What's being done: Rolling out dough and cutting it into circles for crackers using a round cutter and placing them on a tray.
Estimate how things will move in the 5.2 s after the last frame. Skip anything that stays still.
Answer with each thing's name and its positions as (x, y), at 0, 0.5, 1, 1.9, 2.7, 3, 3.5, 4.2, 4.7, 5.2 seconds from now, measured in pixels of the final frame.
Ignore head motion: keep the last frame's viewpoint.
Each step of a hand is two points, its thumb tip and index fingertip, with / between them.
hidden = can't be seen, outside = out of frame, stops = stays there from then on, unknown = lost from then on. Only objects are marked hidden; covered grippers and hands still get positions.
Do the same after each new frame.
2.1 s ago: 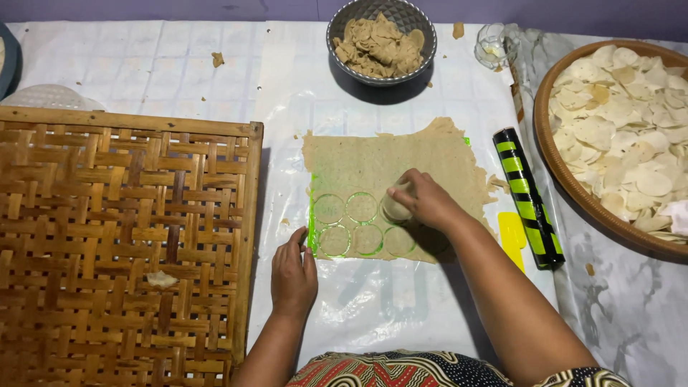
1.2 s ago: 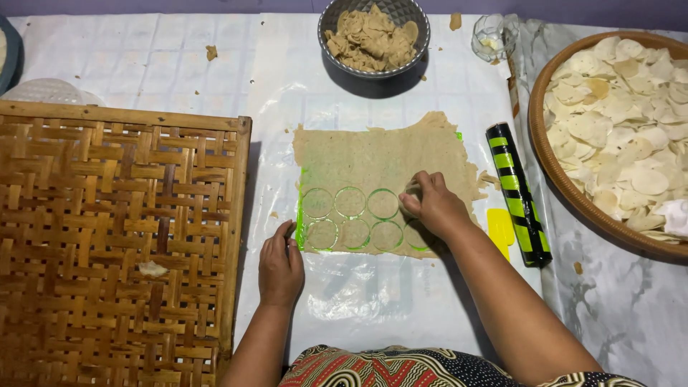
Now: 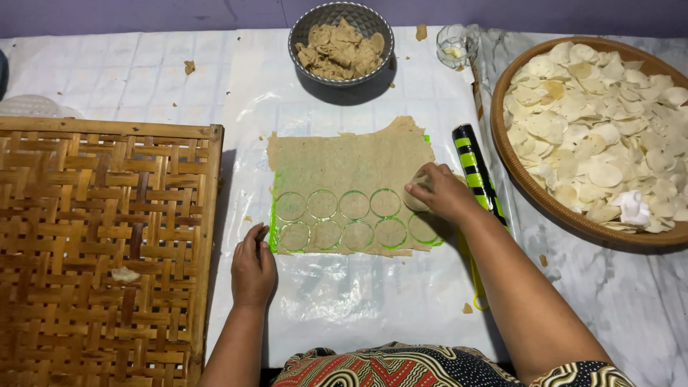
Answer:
small translucent round cutter: (419, 192) (418, 199) (419, 192) (420, 166) (415, 158) (392, 170) (388, 171) (387, 173) (360, 174) (353, 176)
right hand: (407, 189)/(420, 175) (404, 195)/(417, 181) (408, 185)/(420, 175) (410, 159)/(425, 149) (404, 148)/(420, 138) (380, 167)/(392, 151) (376, 169)/(390, 154) (376, 166)/(391, 154) (348, 170)/(362, 155) (339, 172)/(355, 160)

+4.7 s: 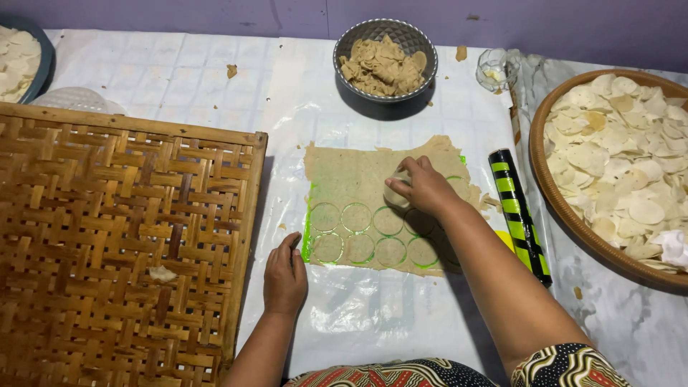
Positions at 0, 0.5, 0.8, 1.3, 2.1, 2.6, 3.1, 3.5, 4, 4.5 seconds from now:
small translucent round cutter: (399, 189) (392, 190) (390, 190) (389, 191) (357, 189) (358, 189) (357, 184) (326, 183) stops
right hand: (388, 184)/(401, 170) (379, 186)/(394, 174) (379, 187)/(391, 174) (380, 186)/(394, 174) (347, 188)/(359, 173) (345, 186)/(359, 171) (343, 179)/(359, 166) (314, 183)/(328, 168) (313, 188)/(325, 174) (317, 183)/(330, 171)

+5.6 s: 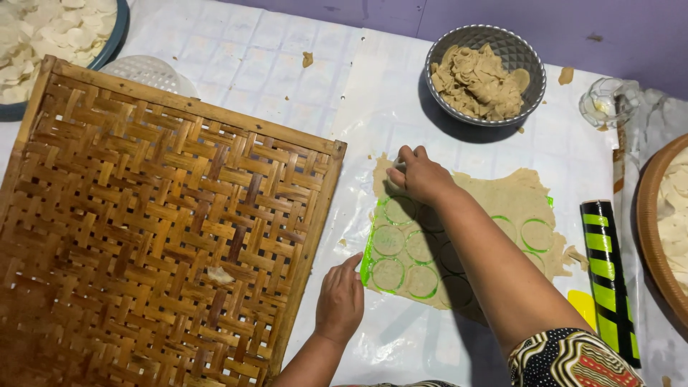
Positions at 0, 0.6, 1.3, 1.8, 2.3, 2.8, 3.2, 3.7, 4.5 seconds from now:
small translucent round cutter: (398, 178) (437, 175) (433, 181) (461, 168) (469, 192) (468, 193) (492, 179) (506, 199) (501, 194)
right hand: (387, 171)/(401, 159) (427, 164)/(443, 153) (423, 173)/(438, 164) (455, 151)/(468, 149) (458, 186)/(476, 175) (459, 187)/(474, 179) (489, 165)/(501, 164) (499, 190)/(512, 183) (496, 182)/(511, 178)

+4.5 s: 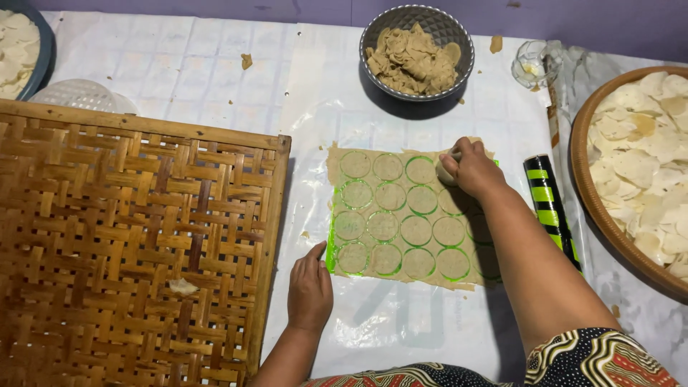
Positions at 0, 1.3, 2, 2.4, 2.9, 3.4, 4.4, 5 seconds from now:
small translucent round cutter: (450, 167) (485, 169) (500, 144) (504, 140) (510, 134) stops
bunch of dough trimmings: hidden hidden hidden hidden hidden hidden (430, 155) (406, 159)
cut dough circle: hidden hidden hidden hidden (488, 157) (483, 172) hidden (483, 174)
right hand: (444, 157)/(459, 151) (482, 157)/(494, 154) (497, 132)/(516, 126) (495, 126)/(511, 94) (488, 158)/(486, 153) (483, 182)/(492, 178) (433, 152)/(442, 138) (406, 164)/(409, 154)

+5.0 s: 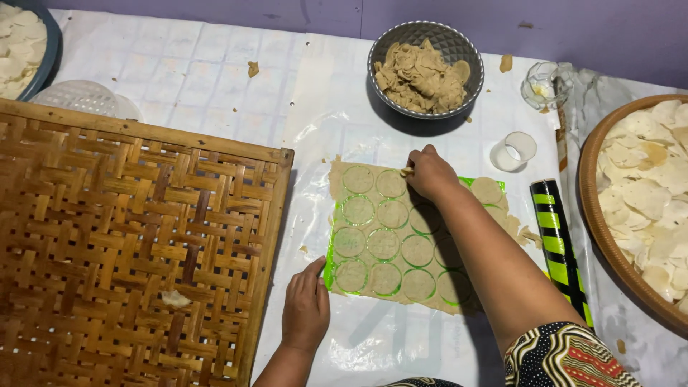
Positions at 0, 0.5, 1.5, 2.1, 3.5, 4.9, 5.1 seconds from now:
bunch of dough trimmings: (409, 172) (381, 164) (335, 178) (339, 185) (335, 309) (406, 320) (444, 333)
left hand: (320, 282)/(322, 259) (321, 282)/(322, 258) (321, 281)/(321, 260) (321, 282)/(322, 259) (313, 281)/(308, 258) (319, 287)/(321, 268) (320, 286)/(322, 268)
right hand: (409, 177)/(412, 167) (378, 164)/(386, 149) (335, 184)/(336, 171) (335, 197)/(334, 180) (340, 311)/(339, 298) (401, 313)/(406, 308) (435, 330)/(441, 325)

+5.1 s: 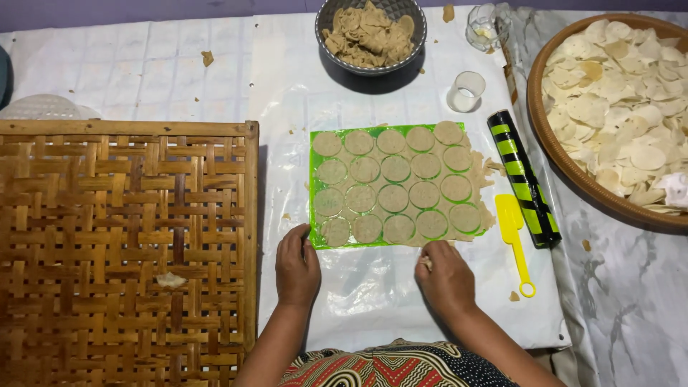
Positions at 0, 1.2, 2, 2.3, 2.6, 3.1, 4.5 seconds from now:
bunch of dough trimmings: (427, 262) (491, 238) (491, 225) (482, 220) (482, 192) (479, 167) (485, 138)
right hand: (418, 262)/(423, 255) (482, 237)/(487, 230) (486, 234)/(494, 217) (483, 223)/(483, 211) (485, 201)/(482, 184) (479, 177)/(485, 155) (445, 150)/(452, 147)

